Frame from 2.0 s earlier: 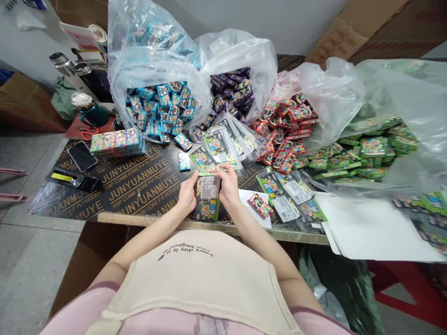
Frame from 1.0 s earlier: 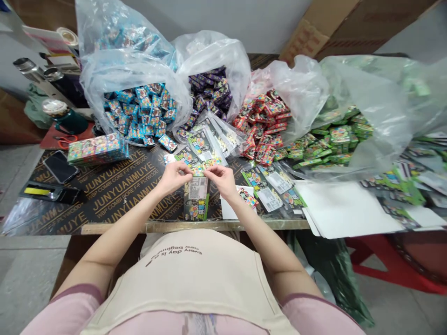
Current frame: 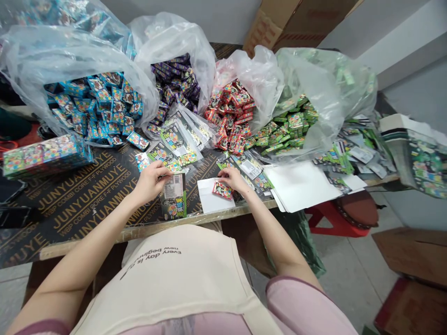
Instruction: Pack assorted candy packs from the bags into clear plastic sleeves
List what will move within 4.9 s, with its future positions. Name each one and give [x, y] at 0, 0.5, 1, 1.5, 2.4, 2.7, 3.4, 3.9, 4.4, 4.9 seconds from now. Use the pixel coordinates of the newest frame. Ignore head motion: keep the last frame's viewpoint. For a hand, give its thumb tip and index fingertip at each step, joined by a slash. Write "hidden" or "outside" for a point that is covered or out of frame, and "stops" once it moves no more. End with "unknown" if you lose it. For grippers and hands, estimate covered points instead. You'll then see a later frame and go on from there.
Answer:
clear sleeve with green printed header: [173, 195] [173, 195] [173, 195] [174, 194] [172, 195] [147, 198] [134, 204] [136, 202] [139, 209] [154, 199]
white barcode label sheet: [214, 195] [214, 195] [214, 195] [210, 183] [213, 180] [211, 183] [209, 189] stops
left hand: [170, 175]/[173, 178] [170, 176]/[173, 177] [170, 175]/[173, 177] [169, 175]/[172, 177] [168, 176]/[171, 172] [131, 182]/[129, 184] [174, 198]/[173, 190] [207, 194]/[210, 183] [156, 211]/[155, 197] [151, 181]/[152, 174]
right hand: [218, 180]/[218, 178] [218, 178]/[219, 183] [220, 182]/[216, 185] [219, 164]/[221, 166] [173, 165]/[176, 158] [215, 168]/[215, 165] [216, 174]/[215, 176] [217, 173]/[216, 177] [219, 165]/[220, 162] [160, 172]/[161, 158]

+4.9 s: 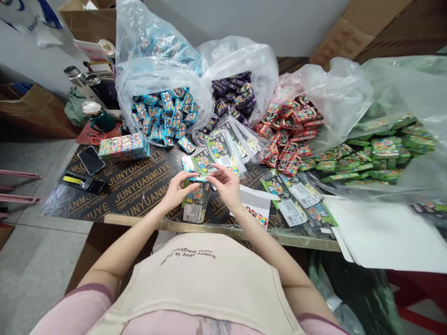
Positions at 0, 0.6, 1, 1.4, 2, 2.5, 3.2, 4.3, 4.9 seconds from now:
clear sleeve with green printed header: [196, 200] [190, 201] [189, 202] [188, 203] [188, 202] [189, 199] [129, 146] [119, 142] [127, 141]
white barcode label sheet: [254, 204] [254, 204] [254, 204] [254, 204] [254, 204] [254, 204] [254, 204] [254, 204] [245, 205]
left hand: [197, 183]/[198, 177] [190, 188]/[196, 186] [192, 186]/[192, 185] [189, 186]/[191, 185] [193, 186]/[191, 185] [191, 191]/[186, 175] [125, 154]/[129, 143] [159, 148]/[151, 124] [235, 195]/[233, 194]
right hand: [208, 176]/[210, 164] [207, 188]/[202, 179] [192, 179]/[198, 183] [189, 178]/[194, 182] [193, 177]/[202, 172] [192, 182]/[189, 181] [225, 168]/[223, 164] [267, 201]/[267, 186] [277, 207]/[276, 193]

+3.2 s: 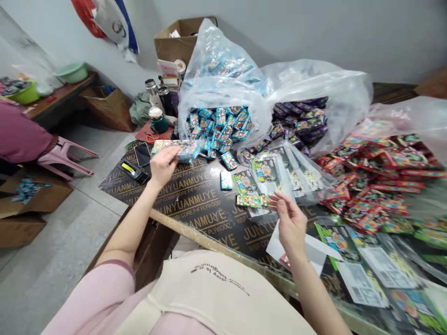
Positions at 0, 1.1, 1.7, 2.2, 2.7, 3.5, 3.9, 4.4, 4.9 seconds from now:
clear sleeve with green printed header: [183, 152] [168, 145] [173, 144] stops
white barcode label sheet: [300, 251] [300, 251] [294, 250] [287, 227] [291, 222] [276, 246] [275, 252] [272, 249] [270, 253]
left hand: [177, 158]/[183, 149] [207, 159]/[204, 135] [287, 235]/[282, 232] [277, 244]/[278, 245] [277, 238]/[273, 222] [272, 234]/[259, 229] [267, 235]/[255, 228] [261, 231]/[253, 225] [262, 234]/[253, 229]
right hand: [279, 200]/[274, 193] [324, 255]/[326, 236] [347, 273]/[349, 253] [318, 253]/[327, 231] [302, 254]/[303, 238] [303, 250]/[303, 256] [304, 252]/[304, 261] [300, 253]/[301, 256] [293, 250]/[294, 240]

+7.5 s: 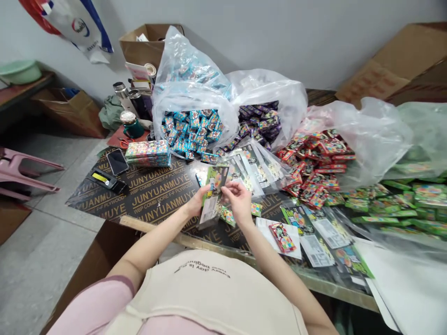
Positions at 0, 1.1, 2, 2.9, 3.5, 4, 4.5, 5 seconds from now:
clear sleeve with green printed header: [213, 194] [207, 220] [224, 215] [223, 218] [224, 221] [223, 223] [228, 225] [194, 201]
left hand: [211, 181]/[224, 188] [214, 211]/[219, 209] [221, 218]/[219, 215] [221, 212]/[221, 205] [223, 197]/[225, 200] [229, 207]/[228, 207] [226, 211]/[223, 214] [176, 190]/[174, 190]
right hand: [223, 186]/[227, 185] [218, 199]/[226, 181] [229, 202]/[228, 199] [233, 207]/[235, 201] [240, 202]/[238, 199] [237, 208]/[235, 204] [239, 213]/[235, 210] [215, 190]/[221, 174]

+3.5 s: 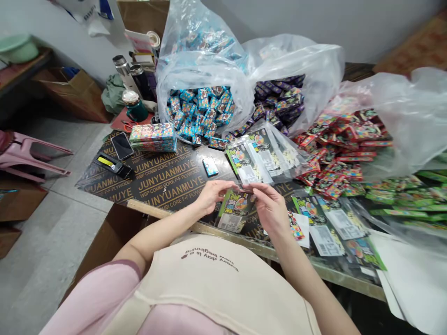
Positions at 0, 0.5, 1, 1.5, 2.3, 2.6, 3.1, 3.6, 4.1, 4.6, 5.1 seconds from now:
clear sleeve with green printed header: [235, 208] [234, 211] [238, 212] [201, 188] [184, 199] [178, 191] [194, 191] [192, 192] [190, 190] [189, 189] [192, 193]
blue candy pack: [210, 167] [210, 167] [210, 167] [210, 167] [214, 172] [220, 174] [220, 189] hidden hidden hidden hidden
purple candy pack: hidden hidden hidden hidden hidden hidden hidden hidden hidden [266, 108] [255, 164]
left hand: [235, 183]/[237, 187] [241, 195]/[239, 194] [238, 198]/[234, 201] [183, 175]/[181, 175] [199, 216]/[210, 193] [200, 200]/[202, 176] [212, 204]/[213, 174] [213, 206]/[219, 180] [207, 200]/[210, 175] [207, 196]/[209, 173] [214, 203]/[219, 179]
right hand: [253, 189]/[251, 186] [250, 196]/[247, 191] [252, 201]/[248, 198] [225, 177]/[232, 160] [213, 181]/[210, 159] [215, 185]/[221, 156] [218, 207]/[226, 177] [229, 151]/[235, 141] [233, 129]/[246, 116] [260, 120]/[266, 108] [260, 164]/[262, 162]

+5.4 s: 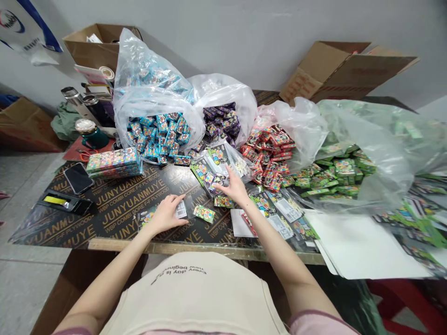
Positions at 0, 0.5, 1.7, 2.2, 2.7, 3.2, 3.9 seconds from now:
clear sleeve with green printed header: [163, 214] [166, 216] [169, 219] [183, 212] [172, 215] [166, 215] [176, 215]
purple candy pack: [217, 183] [202, 186] [197, 181] stops
red candy pack: hidden hidden hidden [260, 183] [212, 211] [197, 199] [203, 214]
left hand: [185, 221]/[186, 196] [190, 223]/[188, 193] [192, 229]/[198, 203] [205, 222]/[210, 202] [202, 225]/[202, 198] [200, 204]/[193, 204] [183, 227]/[187, 194]
right hand: [215, 187]/[224, 167] [207, 198]/[207, 176] [234, 192]/[238, 175] [256, 193]/[267, 172] [218, 224]/[213, 193] [202, 212]/[209, 186] [205, 226]/[207, 202]

